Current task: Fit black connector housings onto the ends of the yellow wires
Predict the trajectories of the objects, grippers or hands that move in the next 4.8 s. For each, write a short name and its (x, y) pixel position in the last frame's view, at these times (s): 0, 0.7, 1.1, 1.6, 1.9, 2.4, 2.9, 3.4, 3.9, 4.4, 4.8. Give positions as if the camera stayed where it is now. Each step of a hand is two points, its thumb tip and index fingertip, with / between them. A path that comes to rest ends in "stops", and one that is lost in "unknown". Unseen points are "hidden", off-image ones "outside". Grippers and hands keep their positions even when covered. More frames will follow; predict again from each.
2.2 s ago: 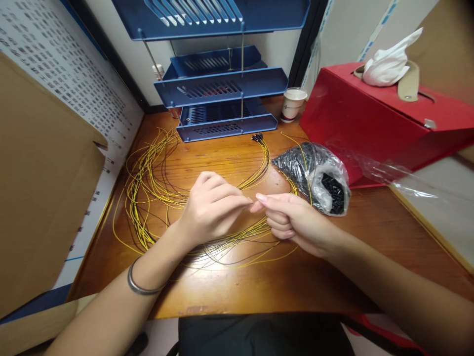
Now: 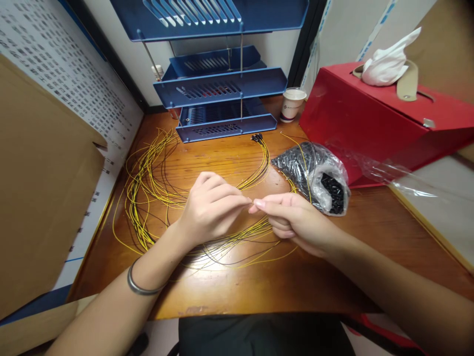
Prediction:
black connector housing: hidden (286, 205) (288, 204) (289, 203) (289, 203) (277, 199) (270, 189) (268, 189) (263, 194) (257, 191) (262, 190)
right hand: (253, 202)/(250, 215) (254, 206)/(254, 213) (255, 205)/(255, 211) (255, 205)/(257, 209) (255, 203)/(259, 207) (274, 190)/(259, 189) (260, 189)/(257, 184) (265, 185)/(263, 184) (264, 187)/(259, 194) (260, 193)/(253, 186) (257, 192)/(260, 192)

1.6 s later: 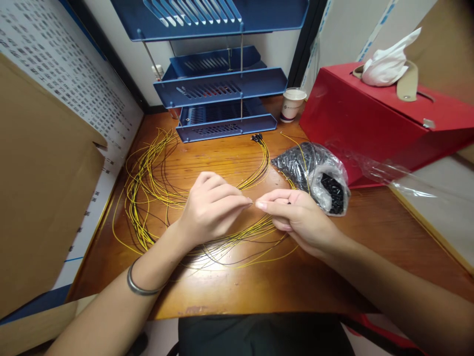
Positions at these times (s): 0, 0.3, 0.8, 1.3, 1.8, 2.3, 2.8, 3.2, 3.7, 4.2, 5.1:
black connector housing: (289, 203) (289, 203) (277, 199) (270, 189) (268, 189) (263, 194) (257, 191) (262, 190) (258, 191) stops
left hand: (246, 203)/(252, 203) (246, 204)/(250, 203) (242, 201)/(248, 202) (242, 200)/(248, 201) (243, 201)/(248, 201) (242, 200)/(247, 201) (242, 199)/(246, 200) (241, 198)/(247, 198) (238, 193)/(242, 194) (239, 194)/(243, 196) (239, 197)/(243, 199)
right hand: (255, 205)/(257, 209) (255, 203)/(259, 208) (274, 191)/(259, 189) (260, 189)/(257, 184) (266, 185)/(263, 184) (264, 187)/(259, 194) (260, 193)/(253, 186) (257, 192)/(260, 192) (257, 193)/(257, 190) (258, 196)/(256, 192) (257, 200)/(254, 193)

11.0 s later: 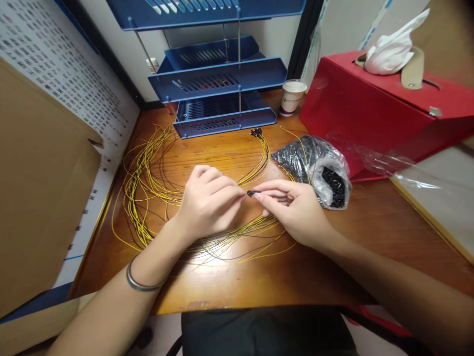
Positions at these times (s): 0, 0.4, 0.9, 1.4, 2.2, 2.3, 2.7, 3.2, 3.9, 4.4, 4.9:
yellow and black wire pair: (241, 259) (241, 258) (240, 258) (240, 258) (235, 267) (235, 270) (235, 270) (235, 270) (234, 270) stops
left hand: (241, 196)/(244, 196) (240, 194)/(244, 195) (241, 196)/(244, 197) (242, 196)/(243, 196) (244, 196)/(249, 195) (244, 195)/(250, 193) (241, 193)/(250, 187) (241, 193)/(243, 194) (241, 193)/(241, 192) (242, 193)/(243, 193) (242, 195)/(240, 199)

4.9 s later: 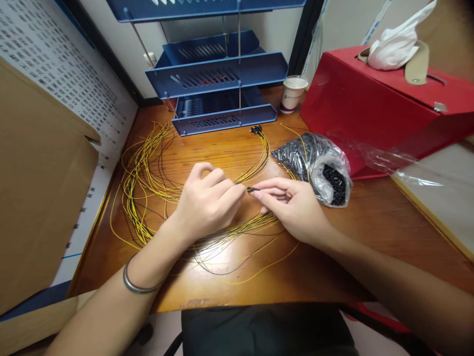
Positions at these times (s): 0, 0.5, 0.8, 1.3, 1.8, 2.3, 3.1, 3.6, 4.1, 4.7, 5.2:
left hand: (242, 192)/(240, 197) (243, 194)/(242, 197) (242, 193)/(246, 195) (244, 189)/(246, 179) (244, 190)/(241, 194) (246, 192)/(241, 197) (245, 188)/(245, 190) (244, 192)/(243, 195) (245, 190)/(243, 193) (243, 190)/(240, 192) (245, 192)/(244, 194)

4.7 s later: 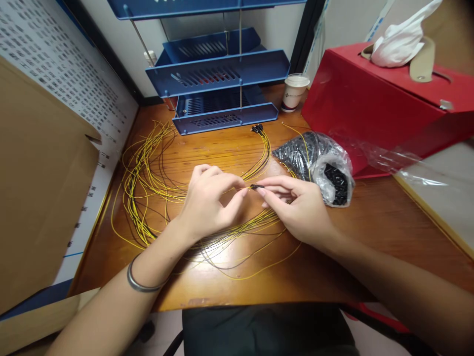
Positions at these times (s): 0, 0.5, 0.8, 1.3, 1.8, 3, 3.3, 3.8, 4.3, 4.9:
black connector housing: (256, 186) (255, 188) (253, 186) (249, 191) (248, 190) (248, 189) (248, 187) (249, 187) (242, 184) (247, 193)
yellow and black wire pair: (233, 268) (233, 268) (233, 268) (233, 270) (233, 271) (234, 270) (234, 270) (234, 267) (245, 254) (250, 262)
left hand: (244, 189)/(242, 191) (246, 192)/(245, 193) (244, 189)/(242, 193) (250, 195)/(251, 192) (248, 194)/(246, 193) (247, 193)/(245, 193) (247, 192)/(245, 192) (247, 191)/(247, 191) (242, 188)/(239, 189) (248, 194)/(241, 199)
right hand: (258, 193)/(254, 187) (256, 194)/(252, 189) (257, 190)/(255, 184) (258, 191)/(254, 192) (264, 185)/(263, 189) (257, 192)/(256, 191) (266, 183)/(266, 187) (260, 190)/(255, 191) (288, 169)/(288, 171) (251, 195)/(245, 192)

